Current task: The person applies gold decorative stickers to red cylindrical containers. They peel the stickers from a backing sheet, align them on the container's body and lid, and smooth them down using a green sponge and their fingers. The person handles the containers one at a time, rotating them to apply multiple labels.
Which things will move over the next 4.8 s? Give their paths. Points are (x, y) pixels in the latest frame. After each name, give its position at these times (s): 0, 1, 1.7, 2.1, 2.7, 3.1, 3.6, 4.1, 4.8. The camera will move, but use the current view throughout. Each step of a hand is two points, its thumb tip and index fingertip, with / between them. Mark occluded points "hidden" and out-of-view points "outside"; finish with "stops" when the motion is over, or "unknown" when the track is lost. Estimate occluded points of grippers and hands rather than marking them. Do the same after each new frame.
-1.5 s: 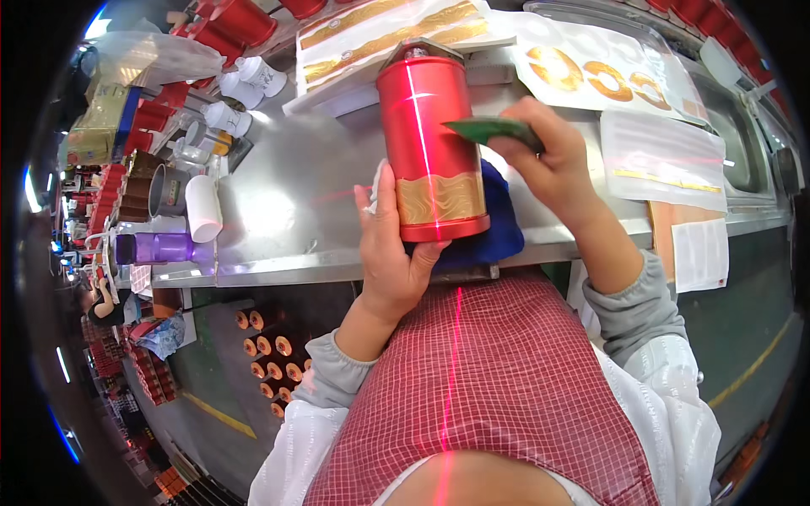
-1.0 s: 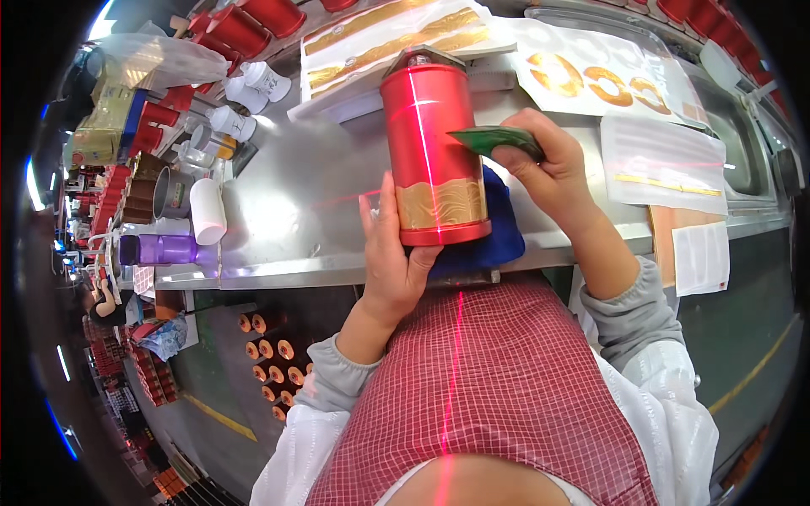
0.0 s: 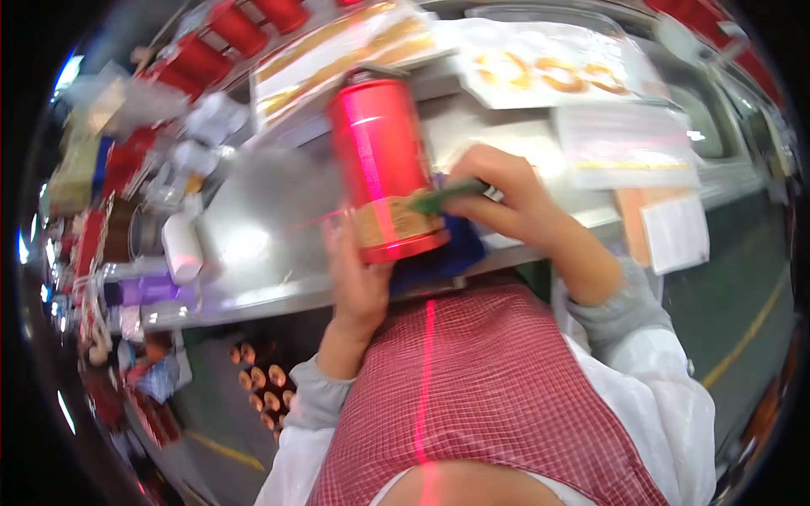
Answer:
flat green scraper: (448, 196) hidden hidden hidden hidden (652, 331) hidden hidden hidden
sheet of thin gold strip stickers: (626, 154) (626, 154) (673, 161) (673, 163) (630, 144) (632, 143) (626, 147) (628, 143) (620, 135)
translucent white cover sheet: (625, 143) (621, 146) (660, 141) (661, 140) (764, 269) hidden hidden hidden hidden
thin gold strip sticker: hidden hidden hidden hidden hidden hidden (628, 109) (621, 101) (614, 75)
left hand: (395, 256)/(348, 204) (447, 308)/(425, 237) (606, 142)/(588, 137) (591, 134)/(583, 131) (556, 134)/(555, 127) (556, 139)/(559, 129) (566, 142)/(571, 133) (565, 142)/(568, 134) (572, 148)/(569, 133)
right hand: (449, 212)/(450, 195) (596, 108)/(590, 98) (607, 143)/(609, 138) (608, 140)/(605, 136) (776, 348)/(779, 334) (666, 311)/(664, 308) (607, 107)/(608, 96) (614, 112)/(613, 101) (632, 79)/(634, 79)

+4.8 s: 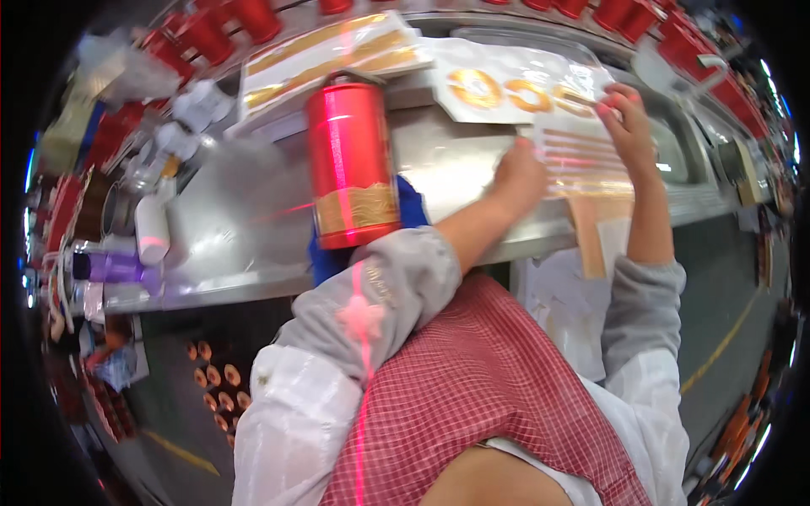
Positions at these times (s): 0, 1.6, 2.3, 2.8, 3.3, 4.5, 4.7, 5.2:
thin gold strip sticker: (582, 101) (378, 229) (382, 230) (384, 230) (385, 233) (408, 227) stops
left hand: (534, 166)/(532, 152) (351, 221)/(319, 178) (372, 230)/(316, 176) (354, 223)/(318, 177) (358, 262)/(353, 245) (366, 266)/(380, 263) (367, 267)/(383, 263) (361, 271)/(373, 266)
right hand: (598, 106)/(601, 106) (407, 229)/(418, 230) (410, 228)/(418, 231) (407, 231)/(417, 230) (412, 233)/(423, 230) (452, 220)/(463, 224) stops

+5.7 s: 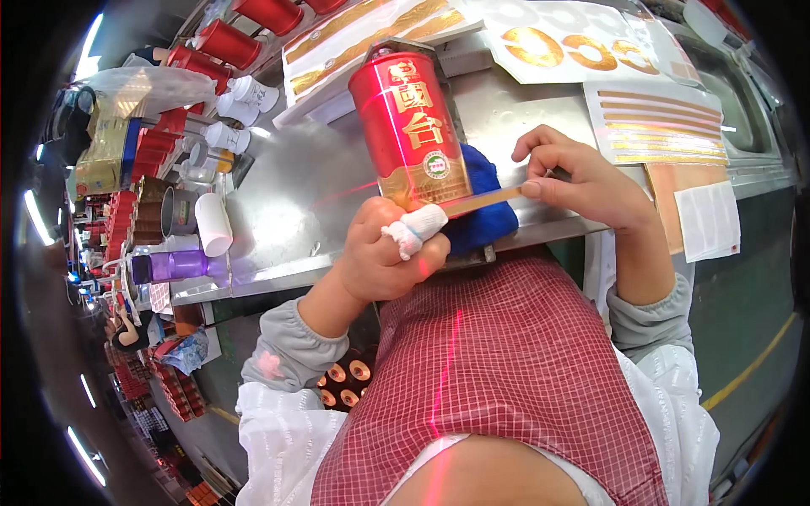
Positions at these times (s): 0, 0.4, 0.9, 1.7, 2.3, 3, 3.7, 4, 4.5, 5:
thin gold strip sticker: (478, 201) (475, 201) (481, 204) (481, 201) (483, 199) (468, 203) (464, 210) (471, 207) stops
left hand: (426, 250)/(436, 244) (426, 249)/(438, 249) (433, 242)/(447, 247) (427, 243)/(442, 250) (431, 242)/(450, 249) (425, 251)/(437, 249) (403, 243)/(413, 241) (429, 250)/(435, 255) (430, 243)/(444, 241) (427, 249)/(440, 251)

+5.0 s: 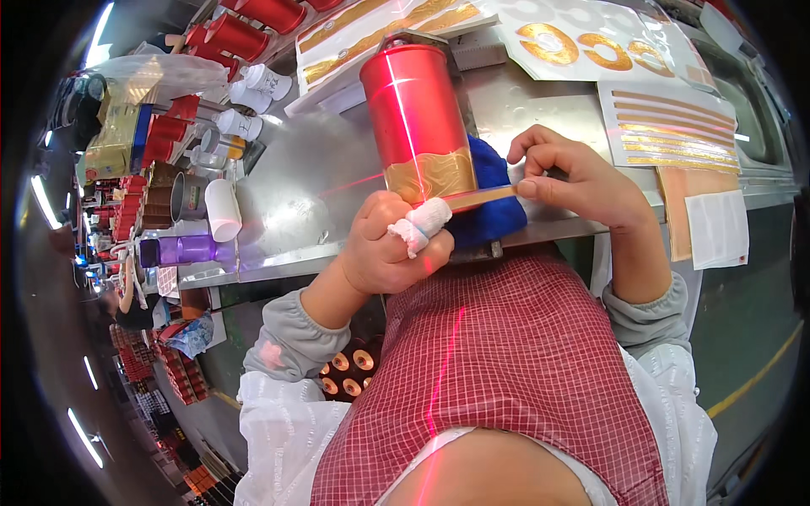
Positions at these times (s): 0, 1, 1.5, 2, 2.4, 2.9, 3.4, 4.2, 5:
flat green scraper: (554, 173) (543, 176) (550, 179) hidden hidden hidden (545, 188) stops
thin gold strip sticker: (477, 197) (471, 200) (498, 196) (466, 205) (451, 210) (453, 208) (459, 205) (490, 199) (466, 203)
left hand: (434, 242)/(446, 245) (431, 243)/(444, 238) (452, 244)/(469, 238) (428, 236)/(433, 236) (438, 217)/(392, 163) (424, 228)/(403, 205) (423, 237)/(411, 221) (463, 222)/(461, 190) (461, 216)/(446, 176)
right hand: (525, 194)/(543, 193) (511, 196)/(524, 195) (520, 198)/(537, 198) (518, 200)/(509, 176) (497, 210)/(494, 183) (496, 212)/(499, 192) (511, 202)/(521, 201) (513, 200)/(524, 202) (510, 209)/(522, 201)

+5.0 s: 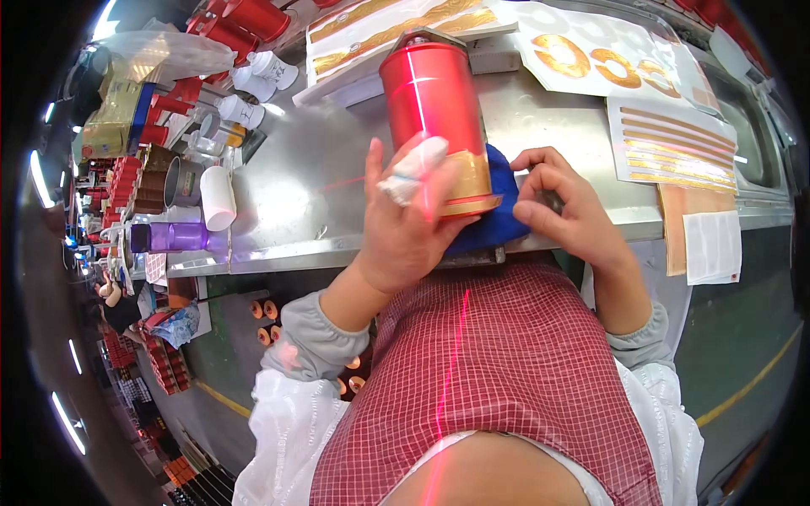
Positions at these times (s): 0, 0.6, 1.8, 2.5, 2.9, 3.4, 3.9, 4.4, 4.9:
flat green scraper: (551, 201) hidden hidden hidden (562, 170) (488, 192) (507, 182) (566, 169) (594, 172)
thin gold strip sticker: (473, 206) (477, 206) (467, 208) (474, 205) (451, 210) (438, 210) (426, 211) (438, 214) (450, 218)
left hand: (466, 219)/(457, 178) (459, 198)/(400, 139) (436, 237)/(446, 236) (443, 243)/(465, 231) (432, 234)/(405, 188) (443, 218)/(397, 164) (465, 244)/(486, 231) (455, 233)/(459, 214) (322, 248)/(297, 236)
right hand: (516, 215)/(528, 208) (485, 221)/(506, 206) (481, 219)/(501, 205) (485, 216)/(503, 205) (542, 181)/(547, 135) (499, 185)/(501, 146) (516, 176)/(517, 141) (574, 170)/(583, 133) (594, 178)/(608, 142)

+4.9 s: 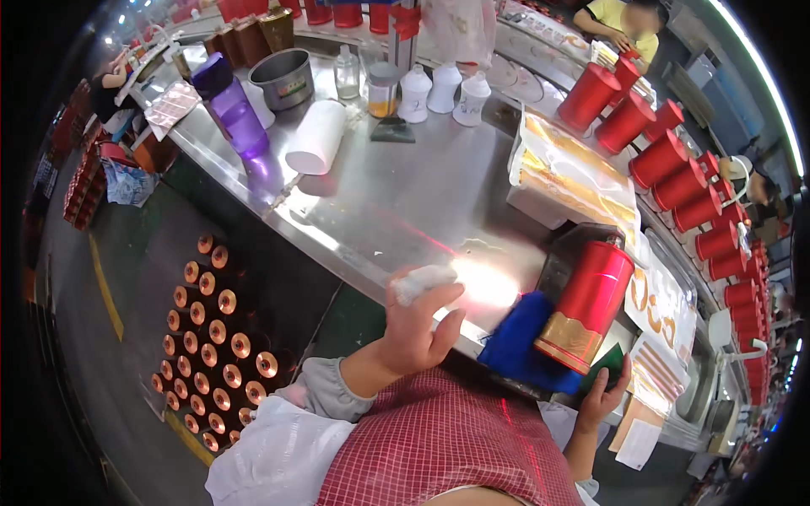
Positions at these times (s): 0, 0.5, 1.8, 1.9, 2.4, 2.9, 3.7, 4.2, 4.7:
flat green scraper: (605, 368) (595, 368) (581, 382) (581, 381) (582, 379) (582, 376) (585, 367) stops
left hand: (451, 317)/(450, 294) (457, 326)/(463, 310) (428, 286)/(410, 259) (424, 283)/(406, 257) (423, 281)/(410, 257) (421, 285)/(409, 259) (438, 299)/(426, 267) (437, 300)/(431, 270) (454, 322)/(448, 296)
right hand: (604, 371)/(625, 355) (597, 372)/(617, 357) (575, 390)/(591, 364) (575, 389)/(591, 364) (575, 387)/(592, 364) (577, 382)/(594, 360) (582, 372)/(599, 352) stops

